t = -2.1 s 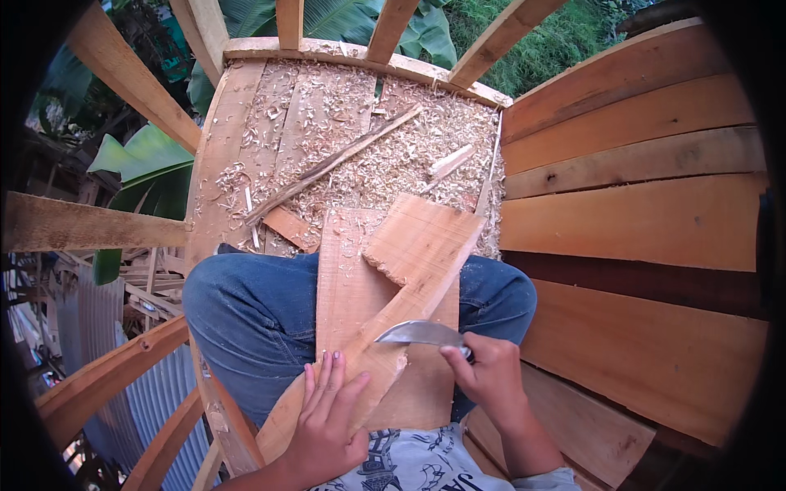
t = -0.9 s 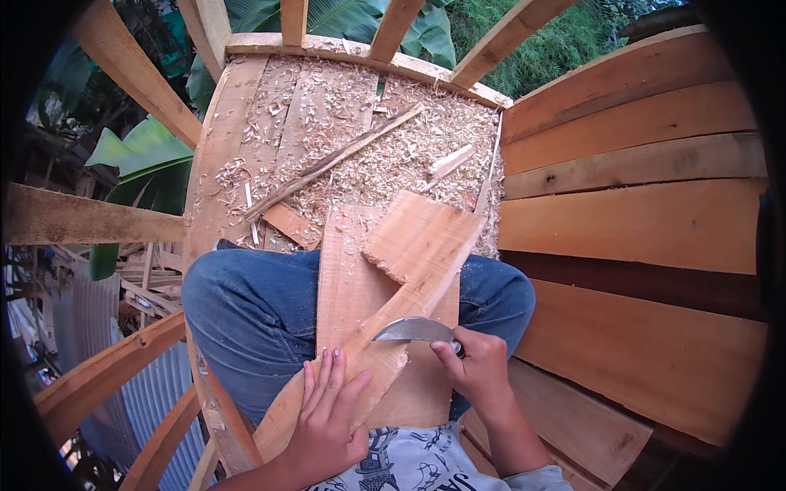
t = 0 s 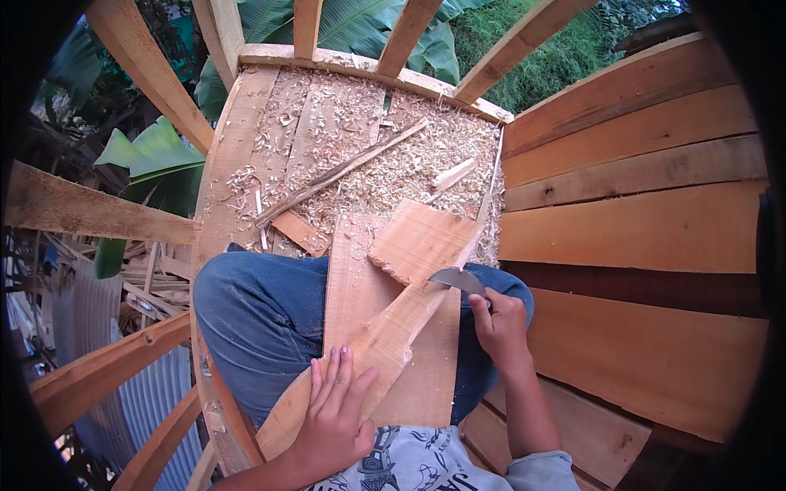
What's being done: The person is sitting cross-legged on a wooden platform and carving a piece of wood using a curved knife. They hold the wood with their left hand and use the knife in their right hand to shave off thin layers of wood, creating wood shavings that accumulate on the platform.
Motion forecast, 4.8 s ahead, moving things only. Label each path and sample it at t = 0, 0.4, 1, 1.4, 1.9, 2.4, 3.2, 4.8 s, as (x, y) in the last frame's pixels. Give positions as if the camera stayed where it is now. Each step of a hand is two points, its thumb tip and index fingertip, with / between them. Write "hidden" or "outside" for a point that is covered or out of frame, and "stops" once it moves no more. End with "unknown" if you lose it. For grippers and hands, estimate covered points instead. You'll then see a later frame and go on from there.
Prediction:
curved knife: (467, 282) (458, 287) (468, 277) (500, 236) (489, 257) (425, 316) (462, 265) (479, 255)
right hand: (464, 296)/(478, 312) (449, 312)/(469, 322) (461, 290)/(479, 302) (495, 260)/(495, 279) (478, 281)/(489, 299) (439, 314)/(463, 320) (468, 281)/(480, 295) (475, 269)/(492, 286)

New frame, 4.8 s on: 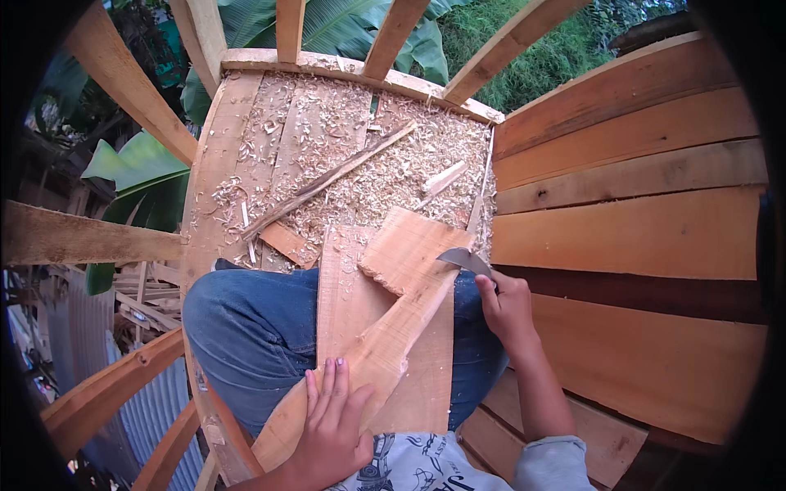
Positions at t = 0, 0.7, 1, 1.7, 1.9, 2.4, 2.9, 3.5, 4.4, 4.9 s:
curved knife: (474, 264) (486, 276) (477, 266) (466, 266) (460, 272) (387, 323) (397, 333) (402, 338) (415, 351) (399, 362)
axe-shaped wood piece: (389, 338) (383, 334) (330, 310) (340, 310) (353, 319) (376, 338) (384, 350) (384, 361) (404, 365) (415, 344)
left hand: (360, 430)/(365, 389) (341, 434)/(345, 391) (295, 407)/(293, 350) (314, 404)/(304, 363) (322, 407)/(313, 366) (349, 409)/(337, 375) (359, 418)/(351, 379) (360, 422)/(352, 389) (380, 429)/(373, 394) (380, 432)/(374, 395)
right hand: (470, 279)/(487, 294) (486, 292)/(478, 323) (478, 285)/(472, 313) (473, 285)/(461, 301) (465, 291)/(458, 306) (396, 342)/(405, 338) (402, 355)/(422, 355) (413, 349)/(427, 347) (423, 367)/(436, 361) (410, 374)/(425, 368)

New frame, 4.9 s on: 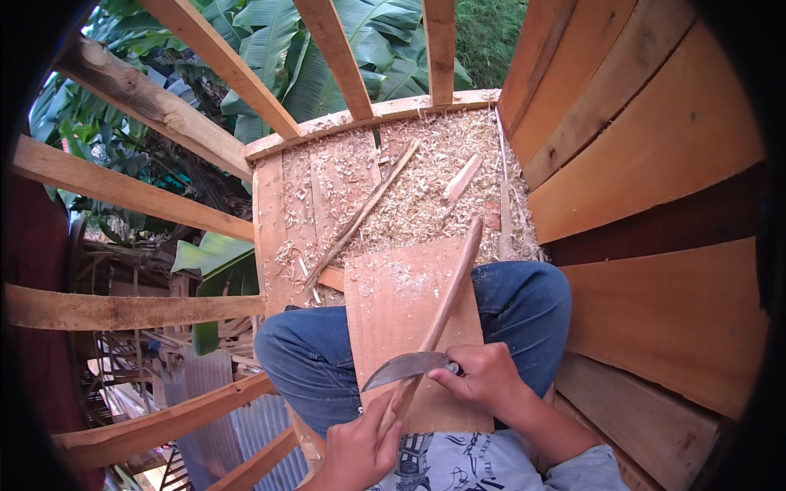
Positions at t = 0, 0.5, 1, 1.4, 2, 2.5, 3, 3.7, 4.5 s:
curved knife: (420, 363) (427, 355) (451, 333) (433, 357) (480, 292) (468, 299) (468, 292) (491, 243) (453, 299)
right hand: (426, 374)/(454, 367) (436, 355)/(466, 353) (451, 343)/(478, 345) (436, 368)/(467, 365) (479, 306)/(501, 316) (466, 310)/(492, 322) (465, 300)/(491, 305) (488, 263)/(507, 283) (454, 312)/(472, 317)

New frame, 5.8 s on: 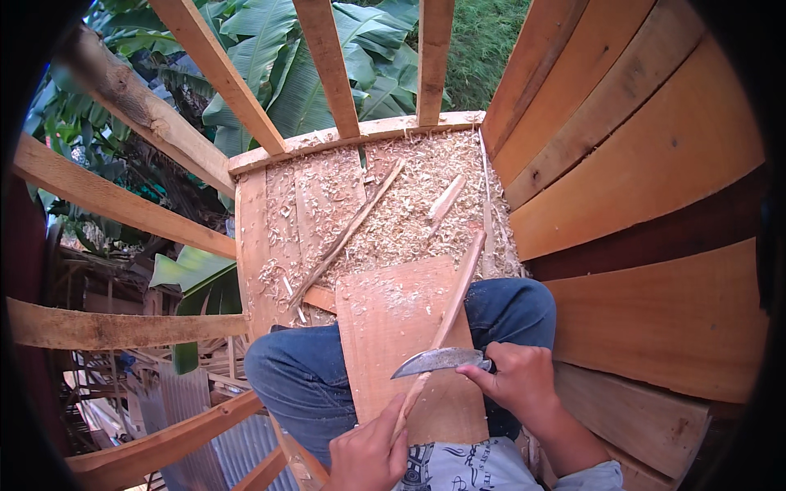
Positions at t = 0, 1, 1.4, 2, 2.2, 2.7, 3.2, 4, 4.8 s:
curved knife: (451, 358) (523, 297) (512, 290) (490, 311) (492, 314) (502, 289) (538, 256) (479, 306) (471, 326)
right hand: (456, 372)/(497, 370) (522, 314)/(548, 330) (515, 306)/(541, 320) (489, 326)/(524, 335) (495, 330)/(526, 344) (505, 304)/(530, 320) (544, 272)/(557, 295) (479, 325)/(512, 335) (478, 341)/(504, 348)

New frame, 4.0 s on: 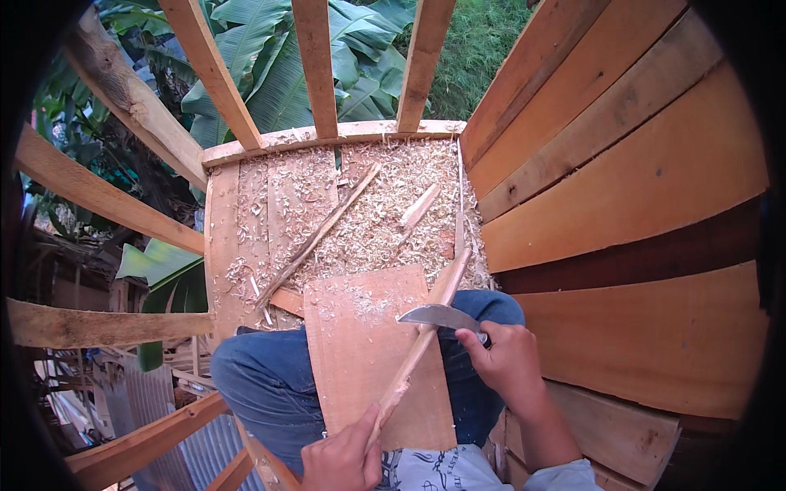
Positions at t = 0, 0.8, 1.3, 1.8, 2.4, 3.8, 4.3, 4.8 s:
curved knife: (451, 318) (442, 337) (416, 356) (456, 296) (455, 297) (489, 284) (503, 299) (493, 312)
right hand: (451, 337)/(482, 347) (450, 353)/(475, 360) (426, 363)/(452, 358) (461, 312)/(480, 326) (458, 314)/(480, 323) (493, 304)/(500, 324) (501, 317)/(517, 336) (489, 328)/(512, 340)

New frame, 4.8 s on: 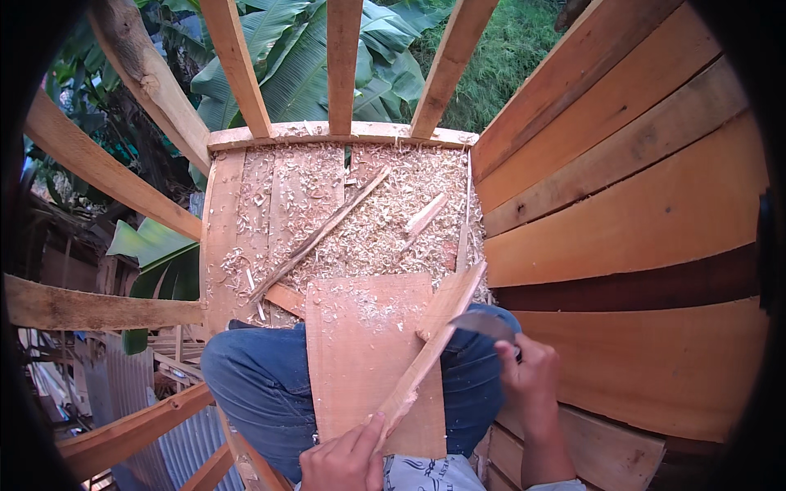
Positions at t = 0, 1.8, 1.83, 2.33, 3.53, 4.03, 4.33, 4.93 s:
curved knife: (494, 327) (438, 334) (441, 329) (446, 288) (433, 294) (438, 291) (397, 353) (428, 370)
axe-shaped wood piece: (416, 371) (404, 372) (405, 371) (397, 361) (389, 354) (388, 363) (384, 373) (396, 387)
left hand: (374, 453)/(379, 417) (371, 445)/(372, 413) (371, 445)/(371, 414) (359, 442)/(357, 413) (355, 438)/(352, 406) (354, 443)/(352, 412) (354, 442)/(353, 411) (356, 460)/(365, 426)
right hand: (491, 343)/(510, 355) (437, 345)/(466, 345) (441, 340)/(467, 343) (446, 307)/(451, 323) (424, 324)/(434, 332) (444, 308)/(443, 322) (407, 369)/(426, 368) (430, 384)/(448, 382)

